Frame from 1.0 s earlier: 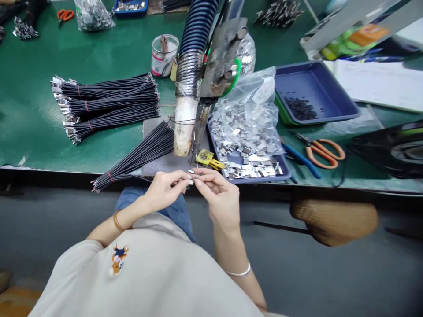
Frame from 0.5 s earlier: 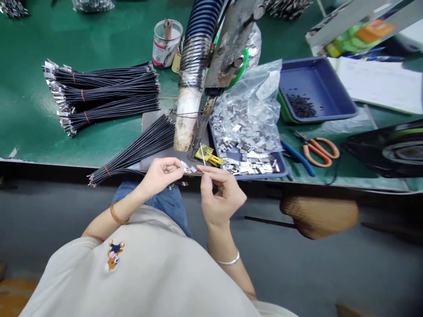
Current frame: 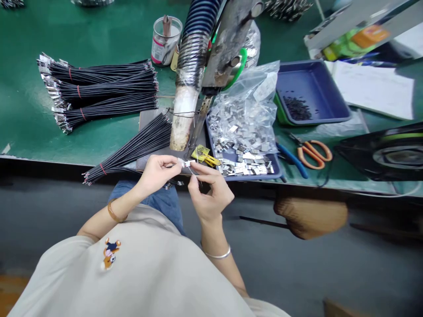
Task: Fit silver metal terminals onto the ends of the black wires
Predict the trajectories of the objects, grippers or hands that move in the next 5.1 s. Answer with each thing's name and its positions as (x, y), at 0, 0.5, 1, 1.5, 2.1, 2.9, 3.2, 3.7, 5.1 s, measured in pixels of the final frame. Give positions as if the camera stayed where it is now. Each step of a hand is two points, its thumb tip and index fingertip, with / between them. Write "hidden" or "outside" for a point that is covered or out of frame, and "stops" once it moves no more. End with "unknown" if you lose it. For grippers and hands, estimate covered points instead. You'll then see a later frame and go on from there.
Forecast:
thin silver solder wire: (192, 171) (189, 164) (190, 164) (190, 162) (192, 160) (199, 157) (201, 158) (197, 153) hidden
black wire: (169, 165) (169, 161) (170, 162) (171, 166) (176, 177) (167, 174) (168, 171) (169, 164) (174, 173)
silver metal terminal: (188, 164) (186, 158) (187, 160) (188, 162) (191, 173) (182, 172) (190, 172) (188, 162) (192, 174)
left hand: (186, 167)/(185, 170) (188, 162)/(187, 165) (185, 165)/(186, 166) (184, 167)/(184, 170) (185, 175)/(190, 176) (187, 176)/(183, 183) (189, 176)/(184, 179) (186, 166)/(181, 170) (185, 179)/(182, 183)
right hand: (190, 175)/(191, 180) (190, 169)/(190, 173) (190, 168)/(190, 173) (190, 167)/(190, 171) (198, 165)/(201, 171) (184, 175)/(182, 174) (210, 172)/(207, 174) (190, 169)/(189, 172) (222, 172)/(218, 174)

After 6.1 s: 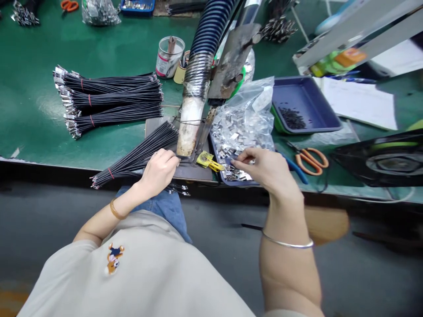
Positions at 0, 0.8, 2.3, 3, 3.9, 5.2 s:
thin silver solder wire: hidden hidden (211, 159) (200, 166) (203, 161) (203, 160)
black wire: (182, 158) (176, 172) (176, 176) (177, 180) (180, 170) (181, 170)
silver metal terminal: hidden (229, 174) (207, 175) (197, 178) (198, 168) (198, 167)
left hand: (176, 162)/(176, 167) (199, 176)/(188, 181) (201, 180)/(190, 183) (204, 187)/(194, 189) (199, 173)/(194, 176) (192, 172)/(192, 174)
right hand: (232, 165)/(240, 166) (230, 173)/(240, 181) (213, 184)/(210, 183) (206, 180)/(207, 184) (196, 181)/(196, 184) (199, 174)/(200, 177)

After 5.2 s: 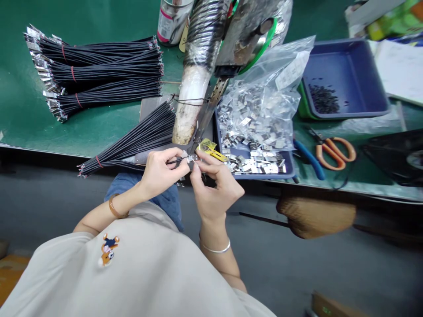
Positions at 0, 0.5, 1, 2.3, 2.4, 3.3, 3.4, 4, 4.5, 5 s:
black wire: (174, 160) (174, 158) (174, 159) (175, 163) (175, 164) (173, 162) (173, 162) (175, 160) (176, 169) (167, 167)
silver metal terminal: (192, 158) (192, 155) (192, 156) (194, 160) (193, 160) (191, 159) (192, 159) (194, 157) (200, 171) (191, 164)
left hand: (186, 163)/(186, 164) (189, 159)/(186, 161) (187, 160)/(184, 163) (186, 164)/(185, 167) (185, 165)/(185, 168) (186, 163)/(189, 164) (187, 164)/(188, 166) (189, 162)/(189, 162) (195, 174)/(193, 177) (190, 170)/(180, 180)
right hand: (194, 165)/(194, 169) (193, 163)/(192, 165) (193, 162)/(193, 167) (204, 166)/(205, 167) (237, 177)/(244, 171) (190, 165)/(191, 170) (191, 166)/(192, 171) (194, 164)/(192, 168) (198, 173)/(197, 177) (204, 169)/(204, 170)

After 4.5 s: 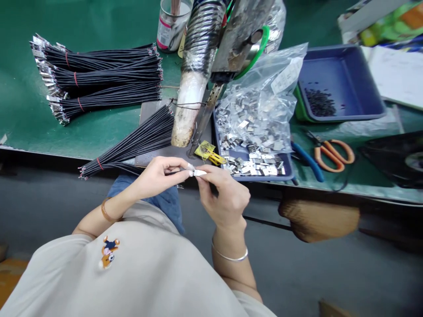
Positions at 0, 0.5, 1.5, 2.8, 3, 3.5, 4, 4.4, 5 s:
black wire: (176, 171) (167, 169) (170, 164) hidden hidden hidden hidden hidden hidden
silver metal terminal: (199, 173) (190, 166) (193, 163) hidden hidden hidden hidden hidden hidden
black wire: hidden hidden hidden hidden hidden (180, 157) (177, 167) (172, 169) (168, 167)
silver metal terminal: hidden hidden hidden hidden hidden hidden (211, 165) (189, 164) (186, 164)
left hand: (194, 176)/(193, 178) (190, 172)/(180, 181) (190, 167)/(183, 172) (185, 188)/(183, 191) (172, 156)/(173, 158) (172, 155)/(173, 158) (179, 168)/(178, 171) (186, 169)/(187, 173) (184, 171)/(184, 175)
right hand: (198, 174)/(196, 179) (203, 170)/(204, 171) (195, 171)/(195, 173) (287, 174)/(303, 173) (251, 156)/(260, 164) (249, 149)/(256, 153) (211, 168)/(211, 172) (191, 169)/(190, 170) (192, 172)/(190, 172)

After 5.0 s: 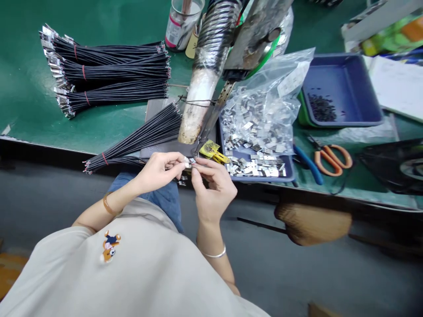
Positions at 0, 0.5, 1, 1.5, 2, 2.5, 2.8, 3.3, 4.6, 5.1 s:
thin silver solder wire: (206, 150) (206, 151) (207, 151) (211, 145) (212, 173) (211, 171) (210, 146) (208, 173) (206, 154) (205, 153)
black wire: (172, 164) (174, 160) (177, 158) (179, 159) (180, 155) (180, 156) (179, 159) (178, 160) (173, 169) (175, 162)
silver metal terminal: (191, 161) (197, 160) (199, 159) (197, 159) (198, 154) (199, 154) (198, 158) (198, 158) (192, 170) (197, 162)
left hand: (190, 168)/(188, 173) (194, 165)/(190, 168) (192, 162)/(192, 165) (193, 162)/(195, 166) (194, 157)/(195, 158) (194, 157)/(196, 158) (192, 162)/(194, 164) (191, 162)/(194, 164) (189, 173)/(186, 177) (193, 165)/(187, 172)
right hand: (197, 169)/(194, 169) (204, 171)/(201, 171) (210, 171)/(207, 169) (201, 165)/(200, 167) (199, 162)/(198, 167) (198, 161)/(198, 164) (197, 165)/(199, 170) (196, 164)/(197, 169) (194, 169)/(194, 174) (211, 170)/(214, 168)

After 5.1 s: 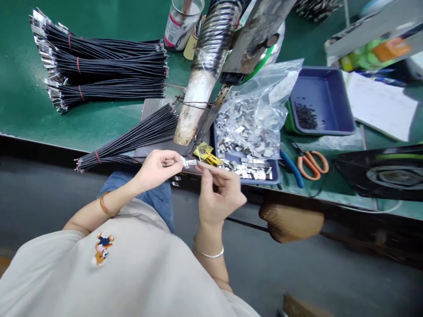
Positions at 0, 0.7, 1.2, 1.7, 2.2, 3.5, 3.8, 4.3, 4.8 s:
black wire: (169, 163) (170, 157) (170, 157) (170, 179) hidden hidden hidden hidden hidden
silver metal terminal: (191, 163) (191, 158) (191, 158) (188, 185) hidden hidden hidden hidden hidden
black wire: hidden hidden hidden hidden (180, 156) (170, 167) (173, 174) (169, 165) (170, 160)
left hand: (187, 166)/(180, 172) (188, 162)/(184, 165) (187, 161)/(184, 164) (179, 181)/(180, 185) (175, 155)/(172, 157) (189, 172)/(183, 176) (186, 174)/(186, 179) (189, 173)/(182, 174) (190, 164)/(182, 169)
right hand: (204, 171)/(207, 169) (191, 169)/(191, 175) (192, 170)/(192, 178) (284, 184)/(290, 181) (229, 156)/(237, 164) (190, 169)/(188, 171) (192, 174)/(188, 174) (204, 175)/(198, 174) (190, 172)/(190, 177)

